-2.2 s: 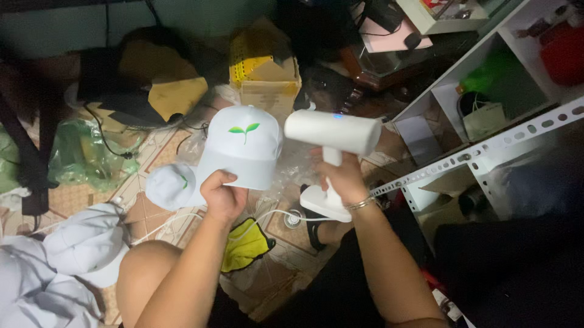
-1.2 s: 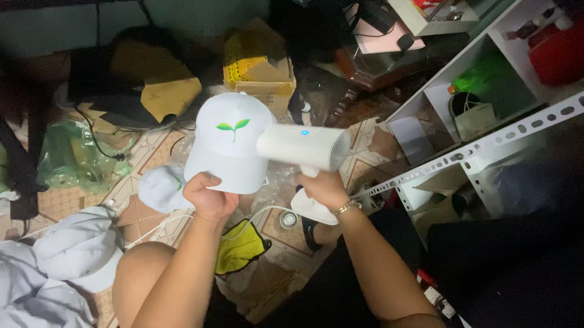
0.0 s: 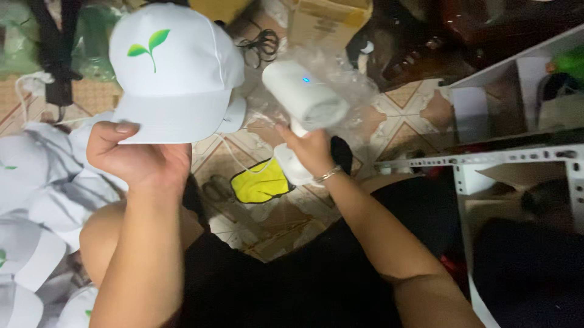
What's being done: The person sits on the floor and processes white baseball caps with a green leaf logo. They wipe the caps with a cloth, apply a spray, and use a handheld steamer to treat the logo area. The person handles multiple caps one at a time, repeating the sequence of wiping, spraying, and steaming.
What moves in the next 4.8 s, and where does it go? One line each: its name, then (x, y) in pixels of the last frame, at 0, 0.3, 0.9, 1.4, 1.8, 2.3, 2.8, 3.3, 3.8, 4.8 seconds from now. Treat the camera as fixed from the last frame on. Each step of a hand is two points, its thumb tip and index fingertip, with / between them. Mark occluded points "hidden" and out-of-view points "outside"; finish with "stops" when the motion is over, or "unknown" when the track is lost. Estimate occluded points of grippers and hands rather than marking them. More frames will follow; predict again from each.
white cap with green leaf logo: (173, 75) (105, 100) (155, 91) (300, 161) (319, 266) (309, 282) (372, 196) (378, 125) (345, 92) (341, 92)
white handheld steamer: (303, 109) (249, 137) (248, 149) (247, 146) (246, 144) stops
watermelon plush toy: hidden hidden hidden (219, 150) (240, 270) (225, 278) (219, 289) (212, 210) (220, 207) (232, 202)
brown patterned and green cloth: hidden hidden hidden hidden (298, 243) (295, 248) (204, 213) (202, 155) (223, 167) (237, 170)
left hand: (121, 125)/(142, 77) (69, 139)/(74, 94) (122, 120)/(140, 91) (268, 199)/(295, 152) outside/(342, 267) (309, 303)/(303, 282) (207, 279)/(196, 270) (215, 178)/(191, 165) (224, 191)/(225, 174) (157, 88)/(145, 75)
right hand: (280, 132)/(290, 136) (250, 157)/(257, 137) (248, 165)/(254, 148) (333, 197)/(329, 180) (343, 231)/(344, 212) (326, 255)/(329, 236) (435, 195)/(431, 180) (387, 179)/(393, 146) (361, 147)/(375, 118) (355, 141)/(372, 129)

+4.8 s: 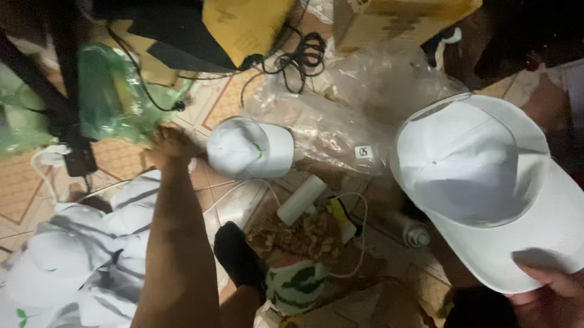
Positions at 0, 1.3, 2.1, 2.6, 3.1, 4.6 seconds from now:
white cap with green leaf logo: (488, 187) outside outside outside outside outside
brown cardboard strip: hidden (282, 304) outside outside hidden hidden
left hand: (184, 139)/(166, 125) (290, 317)/(294, 300) outside outside outside outside
right hand: (510, 254)/(524, 224) outside outside outside outside outside

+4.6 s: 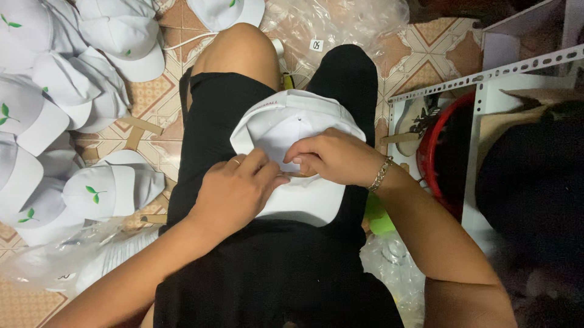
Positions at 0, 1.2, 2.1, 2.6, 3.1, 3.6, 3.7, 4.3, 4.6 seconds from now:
white cap with green leaf logo: (297, 150) (290, 159) (290, 166) (291, 167) (261, 115) (259, 117) (263, 116) outside outside
left hand: (284, 182)/(268, 174) (239, 144)/(253, 125) (253, 191)/(275, 159) (307, 231)/(297, 164) (225, 176)/(254, 134) (239, 188)/(256, 157) (249, 189)/(266, 154) outside outside
right hand: (300, 164)/(290, 160) (338, 135)/(347, 119) (300, 214)/(301, 174) (352, 165)/(362, 152) (354, 130)/(376, 98) (331, 114)/(315, 91) (347, 104)/(319, 89) (368, 74)/(373, 68) (328, 97)/(350, 91)

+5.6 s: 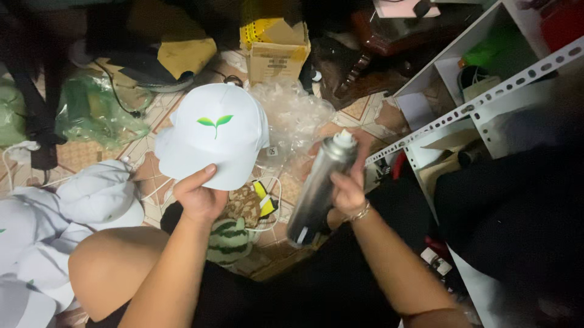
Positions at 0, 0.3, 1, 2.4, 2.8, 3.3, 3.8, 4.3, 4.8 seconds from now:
white cap with green leaf logo: (216, 135) (227, 146) (235, 149) (252, 145) (255, 146) (241, 142) (242, 151) (235, 146) (190, 119)
silver spray can: (319, 190) (312, 163) (290, 162) (288, 161) (279, 167) (271, 176) (284, 164) (298, 191) (297, 189)
left hand: (212, 168)/(203, 133) (221, 165)/(217, 141) (225, 163)/(231, 148) (246, 186)/(248, 170) (251, 188)/(254, 168) (248, 180)/(251, 175) (243, 180)/(243, 182) (222, 166)/(227, 153) (186, 143)/(178, 128)
right hand: (333, 174)/(334, 139) (294, 161)/(304, 132) (278, 163)/(288, 141) (285, 162)/(295, 134) (275, 174)/(277, 150) (269, 177)/(269, 155) (278, 163)/(288, 141) (291, 193)/(301, 175) (296, 201)/(303, 173)

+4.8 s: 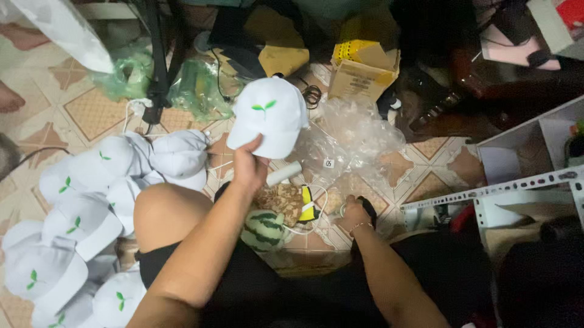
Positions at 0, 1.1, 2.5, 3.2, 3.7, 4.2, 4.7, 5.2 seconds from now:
white cap with green leaf logo: (268, 116) (140, 150) stops
watermelon plush toy: (264, 230) (264, 230) (264, 230) (264, 230) (264, 230) (251, 236) (311, 286) (308, 277)
white cap with green leaf logo: (248, 137) (248, 137) (239, 153) (276, 156) (224, 123) (242, 113) (264, 221) (281, 274)
left hand: (259, 136)/(257, 121) (135, 176)/(143, 176) (231, 142)/(217, 118) (233, 141)/(227, 123) (191, 98)/(178, 83) (199, 94)/(188, 72) (238, 232)/(241, 212) (243, 295)/(247, 280)
right hand: (335, 224)/(351, 199) (299, 180)/(303, 165) (238, 173)/(239, 162) (321, 148)/(334, 133) (273, 203)/(277, 188) (245, 233)/(247, 210) (358, 277)/(345, 258) (337, 265)/(330, 246)

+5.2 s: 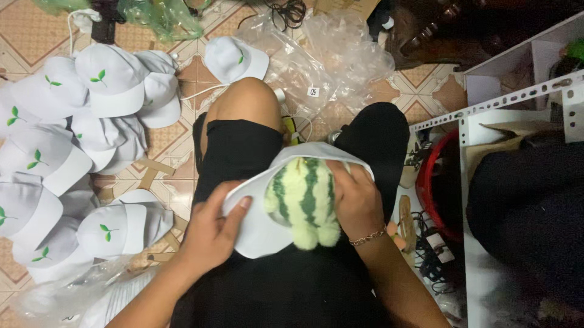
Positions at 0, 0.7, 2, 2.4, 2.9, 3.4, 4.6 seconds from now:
watermelon plush toy: (303, 196) (292, 181) (154, 20) (174, 5) (281, 32) hidden (344, 175)
brown patterned and green cloth: hidden hidden (241, 133) (232, 125) (364, 121) (336, 185) (316, 203)
white cap with green leaf logo: (274, 200) (266, 190) (144, 32) (160, 19) (264, 47) (292, 226) (299, 208)
left hand: (246, 203)/(248, 190) (234, 188)/(232, 179) (131, 36)/(116, 33) (139, 19)/(118, 10) (236, 46)/(226, 29) (288, 206)/(289, 187) (281, 202)/(291, 173)
right hand: (335, 175)/(327, 158) (303, 201)/(305, 147) (248, 150)/(238, 128) (223, 130)/(231, 131) (392, 121)/(378, 115) (314, 211)/(331, 179) (299, 212)/(297, 207)

